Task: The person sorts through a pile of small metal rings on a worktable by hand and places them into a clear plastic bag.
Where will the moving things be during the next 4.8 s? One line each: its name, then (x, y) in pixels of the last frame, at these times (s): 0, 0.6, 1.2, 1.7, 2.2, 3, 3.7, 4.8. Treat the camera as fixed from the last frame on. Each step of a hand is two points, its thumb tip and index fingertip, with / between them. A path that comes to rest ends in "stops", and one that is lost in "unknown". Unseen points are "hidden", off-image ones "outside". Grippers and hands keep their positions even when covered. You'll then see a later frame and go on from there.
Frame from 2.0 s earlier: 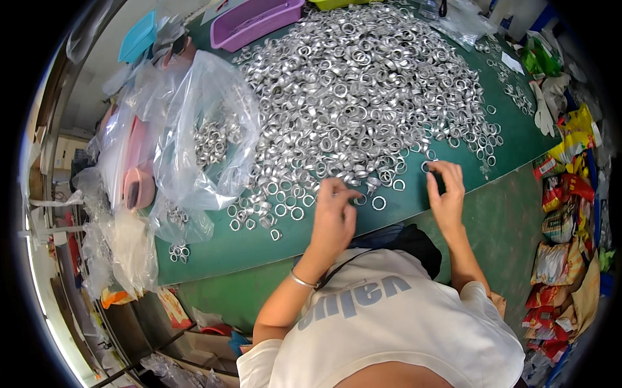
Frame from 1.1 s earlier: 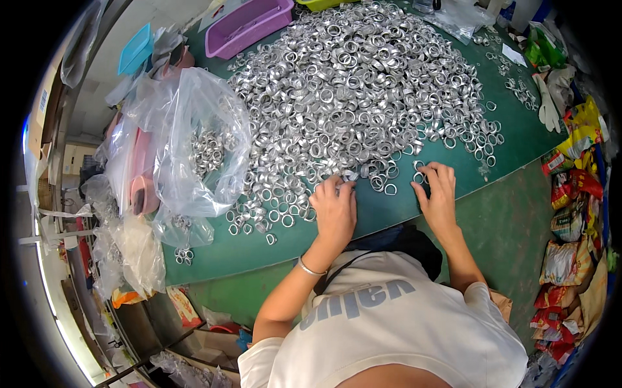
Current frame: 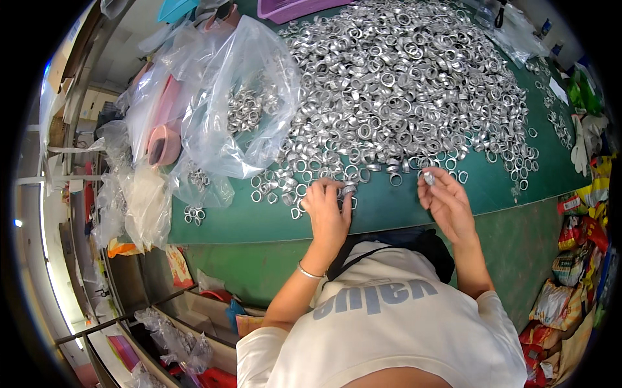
few silver metal rings: (429, 179) (389, 201) (380, 176) (383, 174) (386, 172) (355, 203) (330, 205) (374, 197)
few silver metal rings: (346, 190) (337, 202) (295, 189) (294, 190) (292, 191) hidden hidden (294, 189)
left hand: (348, 197)/(342, 186) (335, 202)/(334, 191) (294, 193)/(292, 181) (334, 185)/(333, 173) (301, 196)/(293, 182) (271, 200)/(253, 190) (269, 191)/(263, 179) (282, 195)/(294, 162)
right hand: (429, 186)/(425, 172) (376, 209)/(374, 187) (377, 180)/(379, 175) (372, 175)/(369, 167) (390, 157)/(375, 155) (331, 183)/(328, 195) (330, 194)/(326, 202) (362, 175)/(354, 181)

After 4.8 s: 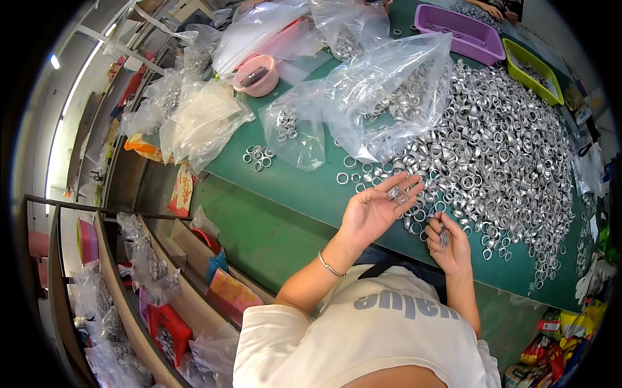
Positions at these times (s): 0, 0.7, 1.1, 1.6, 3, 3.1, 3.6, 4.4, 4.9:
bunch of silver metal rings: (259, 156) (259, 156) (259, 156) (269, 155) (268, 162) (269, 161) (273, 166) (280, 182) (285, 169)
few silver metal rings: (444, 237) (444, 241) (443, 238) (422, 235) hidden hidden hidden hidden hidden
few silver metal rings: (398, 195) (308, 156) hidden hidden hidden hidden hidden hidden hidden
left hand: (387, 194)/(407, 172) (300, 149)/(300, 139) (312, 150)/(305, 134) (284, 153)/(266, 138) (262, 152)/(260, 141) (260, 153)/(257, 142) (258, 156)/(248, 153) (240, 168)/(237, 164) (243, 166)/(238, 162)
right hand: (445, 214)/(436, 215) (440, 219)/(435, 220) (446, 218)/(438, 217) (435, 212)/(416, 207) (280, 176)/(282, 155) (275, 173)/(277, 146) (273, 177)/(262, 154) (281, 191)/(273, 180) (281, 179)/(281, 170)

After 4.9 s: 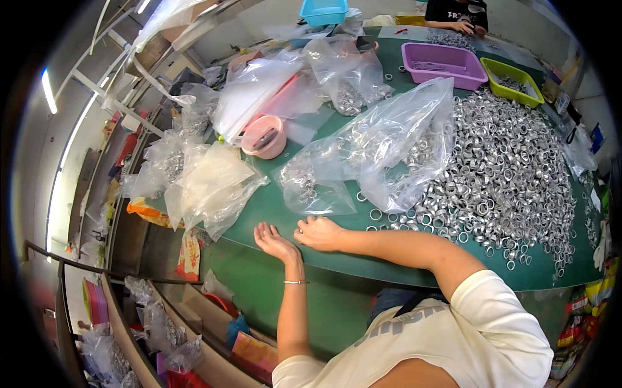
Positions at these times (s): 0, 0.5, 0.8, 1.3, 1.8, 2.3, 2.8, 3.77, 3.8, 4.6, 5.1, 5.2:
large clear plastic bag: hidden hidden hidden hidden hidden hidden hidden (246, 95) (246, 95) (252, 89) (252, 75) (248, 70)
bunch of silver metal rings: (310, 229) (313, 216) (340, 203) (349, 216) (350, 222) (363, 234) (374, 235) (385, 240) (384, 240) (378, 244) stops
left hand: (263, 231)/(256, 227) (266, 227)/(259, 223) (303, 219)/(294, 211) (331, 219)/(325, 213) (345, 217)/(333, 203) (343, 211)/(355, 207) (360, 218)/(363, 205) (226, 147)/(219, 153) (226, 144)/(218, 152) (219, 121)/(220, 120) (221, 65)/(220, 58) (215, 55)/(214, 47)
right hand: (304, 239)/(303, 230) (309, 223)/(312, 211) (333, 184)/(328, 194) (345, 191)/(341, 201) (354, 199)/(343, 206) (364, 207)/(353, 218) (375, 205)/(365, 211) (387, 218)/(376, 222) (386, 219)/(375, 224) (378, 230)/(366, 234) stops

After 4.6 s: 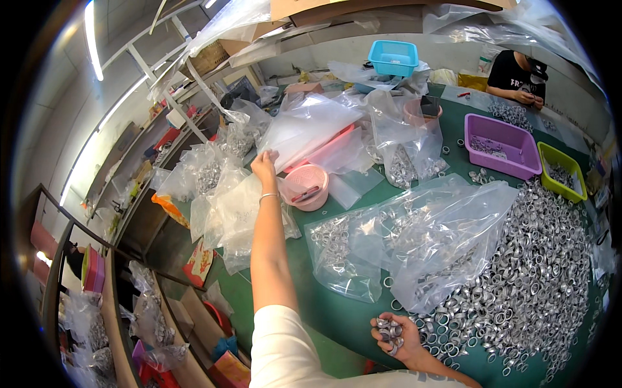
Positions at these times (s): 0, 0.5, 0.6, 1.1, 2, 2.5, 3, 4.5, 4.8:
large clear plastic bag: (306, 129) (309, 120) (306, 114) (381, 190) (547, 294) (545, 307) (580, 283) (563, 218) (532, 312)
bunch of silver metal rings: (390, 334) (390, 332) (390, 333) (396, 328) (508, 363) (518, 375) outside hidden outside
left hand: (265, 152)/(267, 150) (278, 98)/(279, 89) (274, 86)/(275, 76) (454, 233)/(474, 238) (542, 365)/(564, 348) (514, 311)/(518, 309) unknown
right hand: (395, 314)/(382, 317) (396, 313)/(381, 315) (396, 313)/(381, 315) (401, 308)/(388, 314) (531, 340)/(526, 333) (531, 360)/(527, 355) (554, 376)/(553, 371) (553, 319)/(555, 291) (558, 295)/(552, 265)

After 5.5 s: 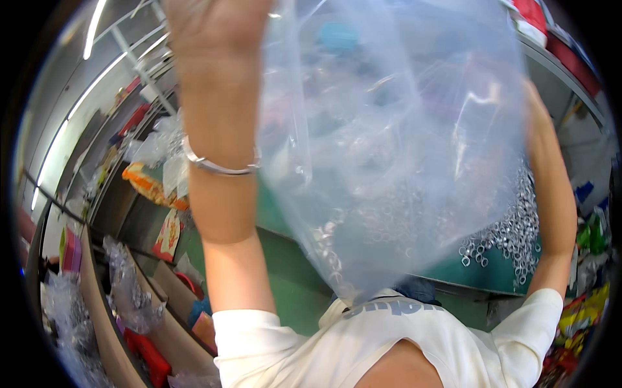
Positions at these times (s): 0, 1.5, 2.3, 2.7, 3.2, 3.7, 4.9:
large clear plastic bag: (389, 145) (495, 158) (494, 114) (486, 66) (471, 124) (468, 122) (467, 152)
bunch of silver metal rings: (330, 252) hidden (487, 221) hidden hidden hidden hidden
left hand: outside (463, 42)/(490, 55) (433, 21)/(447, 14) (416, 29)/(426, 28) (451, 102)/(451, 80) (454, 69)/(447, 55) (439, 253)/(447, 255)
right hand: (483, 65)/(469, 64) (578, 186)/(570, 183) (567, 83)/(560, 79) (556, 72)/(557, 65) (515, 115)/(532, 103) (510, 130)/(532, 110) (456, 260)/(459, 255)

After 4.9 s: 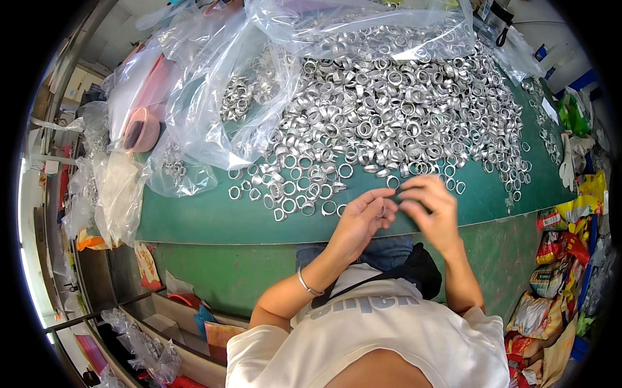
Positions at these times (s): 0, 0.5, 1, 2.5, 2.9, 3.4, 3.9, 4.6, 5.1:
few silver metal rings: (382, 210) hidden hidden hidden hidden hidden (405, 226) (490, 194) hidden
left hand: (380, 198)/(395, 193) (394, 165)/(394, 150) (348, 179)/(346, 171) (361, 141)/(357, 136) (359, 152)/(358, 142) (374, 170)/(373, 158) (407, 200)/(422, 210) (407, 180)/(408, 170) (413, 157)/(421, 148)
right hand: (411, 198)/(412, 191) (460, 157)/(464, 150) (448, 159)/(450, 159) (453, 153)/(454, 150) (445, 149)/(443, 149) (440, 161)/(447, 156) (413, 225)/(420, 216) (496, 174)/(488, 162) (476, 165)/(479, 165)

